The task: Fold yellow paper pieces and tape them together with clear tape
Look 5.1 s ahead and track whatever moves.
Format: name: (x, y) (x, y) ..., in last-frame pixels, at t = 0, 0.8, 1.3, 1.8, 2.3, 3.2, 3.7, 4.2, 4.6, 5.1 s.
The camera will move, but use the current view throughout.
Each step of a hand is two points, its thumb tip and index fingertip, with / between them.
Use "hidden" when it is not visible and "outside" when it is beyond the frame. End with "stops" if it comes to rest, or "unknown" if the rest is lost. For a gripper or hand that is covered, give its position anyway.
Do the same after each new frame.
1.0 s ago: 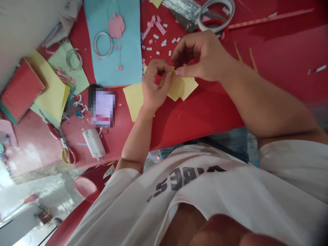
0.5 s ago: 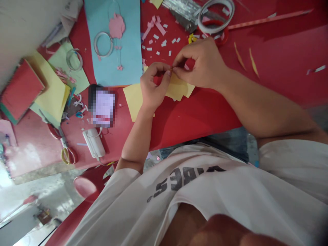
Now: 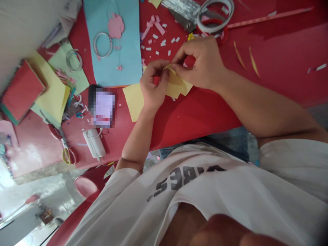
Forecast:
left hand: (169, 73)/(167, 65) (168, 76)/(168, 70) (172, 76)/(167, 69) (171, 75)/(170, 74) (169, 71)/(169, 68) (172, 71)/(170, 66) (169, 68)/(165, 60) (169, 70)/(165, 66) stops
right hand: (175, 66)/(174, 67) (175, 67)/(176, 70) (176, 68)/(175, 73) (176, 68)/(175, 71) (175, 68)/(175, 70) (174, 67)/(177, 72) (175, 66)/(175, 68) (174, 64)/(177, 68) (175, 64)/(177, 67) (184, 37)/(180, 56)

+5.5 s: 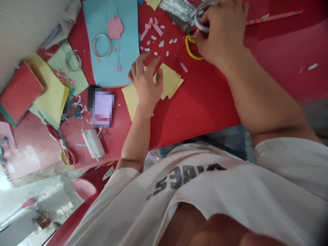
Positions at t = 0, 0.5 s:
left hand: (168, 70)/(160, 59) (174, 76)/(167, 67)
right hand: (199, 38)/(202, 24) (201, 30)/(204, 26)

